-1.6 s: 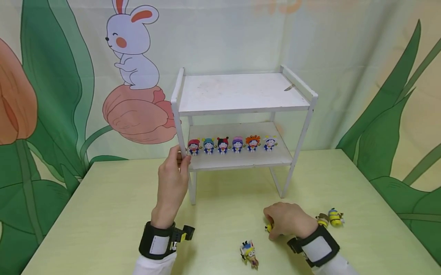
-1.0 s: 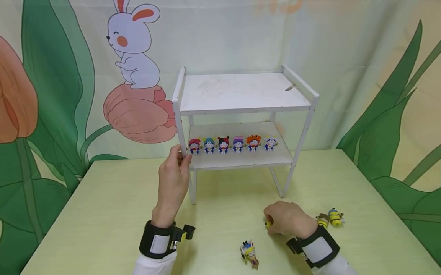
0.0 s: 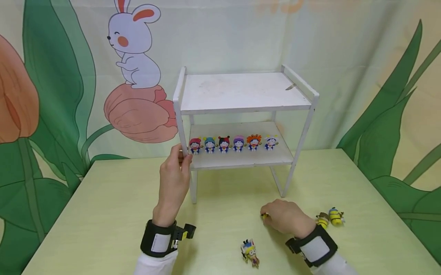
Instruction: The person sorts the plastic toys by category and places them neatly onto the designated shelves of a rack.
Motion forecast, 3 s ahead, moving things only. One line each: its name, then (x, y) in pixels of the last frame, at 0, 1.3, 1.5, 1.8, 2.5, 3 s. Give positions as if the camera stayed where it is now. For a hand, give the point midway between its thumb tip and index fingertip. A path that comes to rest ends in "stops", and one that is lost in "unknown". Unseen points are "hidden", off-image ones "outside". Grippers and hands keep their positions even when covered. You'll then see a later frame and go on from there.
minion toy with purple cape: (265, 216) (266, 211) (266, 207) (262, 196) (251, 172) hidden
right hand: (255, 212) (257, 207) (257, 204) (251, 193) (242, 166) unknown

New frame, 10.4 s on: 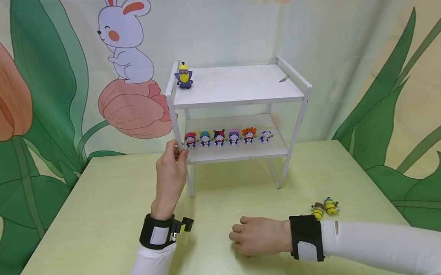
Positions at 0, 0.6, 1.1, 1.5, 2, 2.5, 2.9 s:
minion toy with crown: hidden hidden (222, 237) (222, 193) (220, 126) (218, 86) hidden
right hand: (238, 236) (231, 237) (220, 221) (221, 186) (217, 133) (215, 98) unknown

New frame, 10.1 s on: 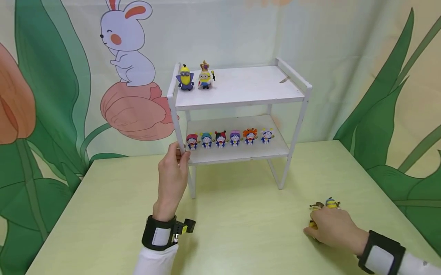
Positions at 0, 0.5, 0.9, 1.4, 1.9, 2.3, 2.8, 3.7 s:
minion toy in brown caveman outfit: (314, 226) (313, 221) (300, 203) (290, 184) (284, 180) (276, 167) (260, 105) hidden
right hand: (296, 220) (291, 215) (281, 194) (274, 174) (271, 169) (265, 158) (252, 106) unknown

